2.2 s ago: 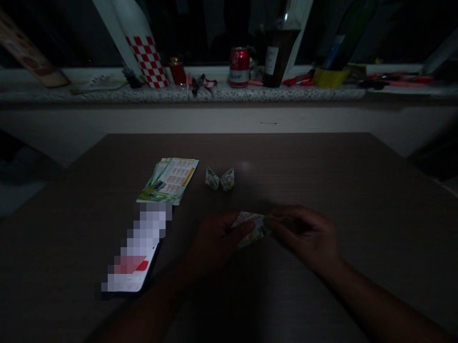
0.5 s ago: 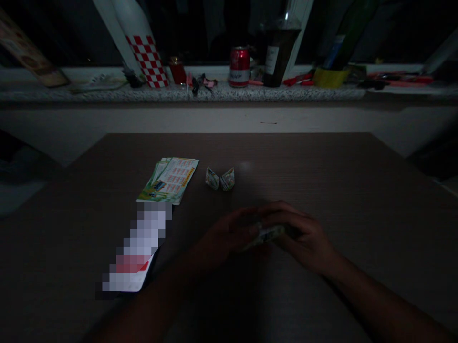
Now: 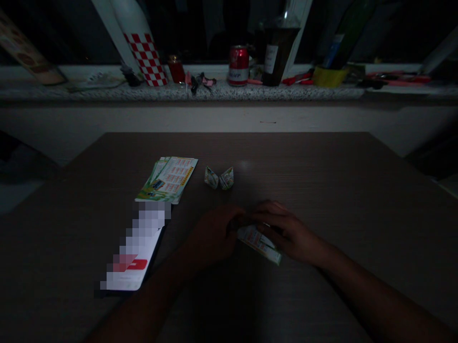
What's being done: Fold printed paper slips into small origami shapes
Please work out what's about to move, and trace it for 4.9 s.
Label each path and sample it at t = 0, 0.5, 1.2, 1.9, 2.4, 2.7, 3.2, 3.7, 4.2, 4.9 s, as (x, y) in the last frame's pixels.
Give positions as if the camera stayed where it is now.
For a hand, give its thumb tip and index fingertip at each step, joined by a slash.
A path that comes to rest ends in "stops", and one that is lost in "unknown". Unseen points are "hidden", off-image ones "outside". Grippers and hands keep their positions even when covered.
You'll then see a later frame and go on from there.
printed paper slip folded into a triangle: (258, 242) (255, 240) (255, 239) (257, 236) (254, 231) stops
left hand: (230, 233)/(245, 222) (249, 252)/(251, 238) (246, 252)/(254, 235) (251, 245)/(255, 241) (243, 246)/(252, 240) (246, 242)/(252, 240) (246, 235)/(253, 236) stops
right hand: (260, 228)/(246, 219) (267, 259)/(253, 238) (274, 252)/(254, 239) (271, 251)/(256, 244) (269, 243)/(248, 239) (265, 241)/(252, 239) (264, 235)/(251, 233) (265, 234)/(253, 233) (259, 236)/(254, 232) (264, 236)/(257, 232)

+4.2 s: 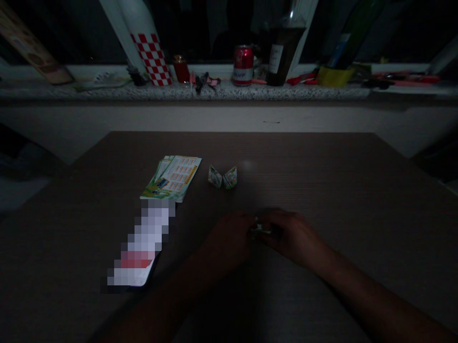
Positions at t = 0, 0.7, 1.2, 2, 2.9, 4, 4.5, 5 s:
printed paper slip folded into a triangle: (258, 229) (258, 229) (261, 231) (260, 229) (265, 214) (260, 235) (268, 226) (272, 226)
left hand: (250, 234)/(256, 235) (249, 234)/(255, 235) (247, 234)/(255, 234) (248, 232)/(253, 236) (255, 224)/(250, 211) (258, 240)/(264, 234) (253, 235)/(255, 224) (256, 233)/(259, 230)
right hand: (263, 235)/(257, 231) (267, 235)/(261, 231) (276, 235)/(272, 234) (264, 238)/(252, 218) (266, 222)/(271, 211) (272, 238)/(272, 232) (278, 231)/(281, 223) (277, 233)/(282, 225)

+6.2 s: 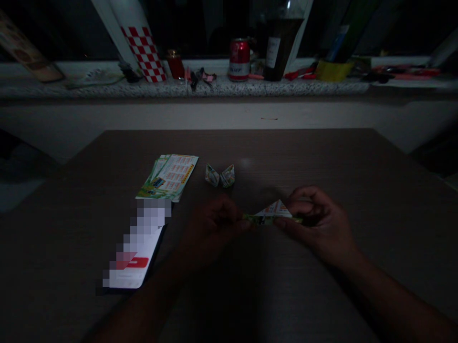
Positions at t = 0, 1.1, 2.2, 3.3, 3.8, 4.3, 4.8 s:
printed paper slip folded into a triangle: (272, 212) (261, 218) (255, 221) (265, 227) (259, 248) (258, 254) (260, 261)
left hand: (249, 224)/(233, 223) (264, 230)/(260, 223) (256, 226)/(255, 230) (251, 233)/(263, 232) (262, 236)/(262, 244) (262, 234)/(262, 241) (263, 237)/(263, 247)
right hand: (277, 221)/(292, 206) (262, 232)/(271, 211) (277, 219)/(277, 214) (280, 216)/(280, 212) (268, 233)/(269, 222) (267, 234)/(266, 240) (264, 237)/(269, 243)

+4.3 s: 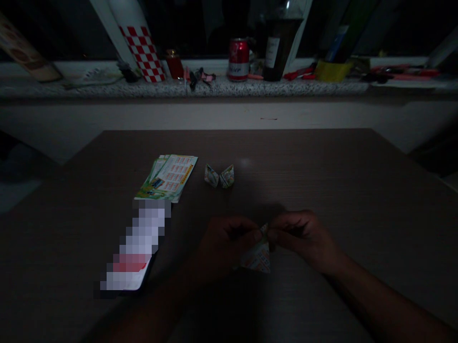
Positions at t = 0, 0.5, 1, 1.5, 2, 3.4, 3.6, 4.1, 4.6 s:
printed paper slip folded into a triangle: (258, 254) (260, 262) (260, 274) (265, 268) (264, 267) (273, 215) (275, 212) (277, 212) (271, 225)
left hand: (262, 235)/(262, 242) (263, 237)/(263, 248) (269, 245)/(265, 259) (267, 242)/(263, 255) (266, 241)/(264, 254) (254, 228)/(260, 223) (253, 237)/(264, 231) (262, 234)/(259, 234) (259, 250)/(257, 254)
right hand: (266, 235)/(266, 240) (264, 238)/(269, 243) (270, 249)/(275, 256) (269, 242)/(276, 249) (271, 246)/(278, 248) (265, 220)/(265, 229) (269, 217)/(268, 225) (267, 220)/(268, 230) (263, 234)/(271, 244)

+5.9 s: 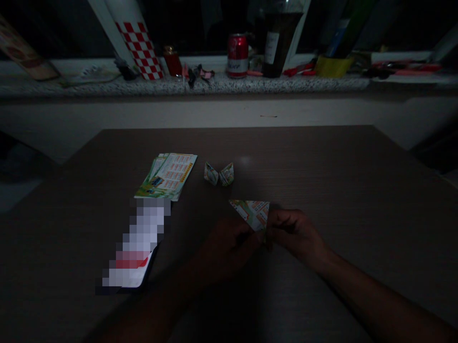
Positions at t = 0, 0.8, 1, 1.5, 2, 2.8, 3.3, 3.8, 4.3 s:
printed paper slip folded into a triangle: (254, 214) (257, 214) (252, 212) (253, 208) (259, 216) (261, 236) (261, 243) (263, 242) (264, 245)
left hand: (262, 236)/(261, 255) (263, 235)/(257, 253) (262, 232)/(257, 249) (257, 225)/(248, 238) (244, 221)/(244, 219) (255, 241)/(259, 241) (259, 249)/(262, 250) (263, 246)/(267, 249) (262, 248)/(266, 256)
right hand: (263, 232)/(271, 240) (260, 244)/(272, 244) (259, 250)/(270, 244) (271, 225)/(280, 237) (280, 212)/(294, 230) (271, 239)/(270, 241) (270, 244)/(271, 248) stops

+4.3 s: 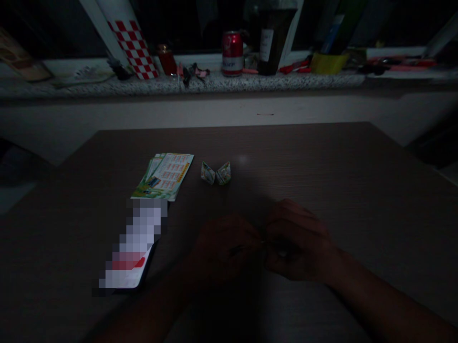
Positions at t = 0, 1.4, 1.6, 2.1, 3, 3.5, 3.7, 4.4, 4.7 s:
printed paper slip folded into a triangle: (260, 243) (259, 226) (263, 230) (260, 233) (265, 226) (262, 228) (263, 218) (252, 206) (250, 208)
left hand: (258, 246)/(262, 254) (241, 234)/(243, 236) (247, 237)/(248, 240) (254, 242)/(258, 238) (232, 227)/(236, 229) (248, 232)/(248, 231) (242, 224)/(243, 224) (237, 216)/(235, 212) (239, 220)/(238, 215)
right hand: (269, 243)/(269, 246) (293, 227)/(294, 230) (284, 233)/(282, 227) (270, 238)/(271, 240) (282, 229)/(283, 240) (279, 230)/(277, 236) (281, 224)/(277, 210) (277, 215)/(269, 212) (273, 215)/(269, 213)

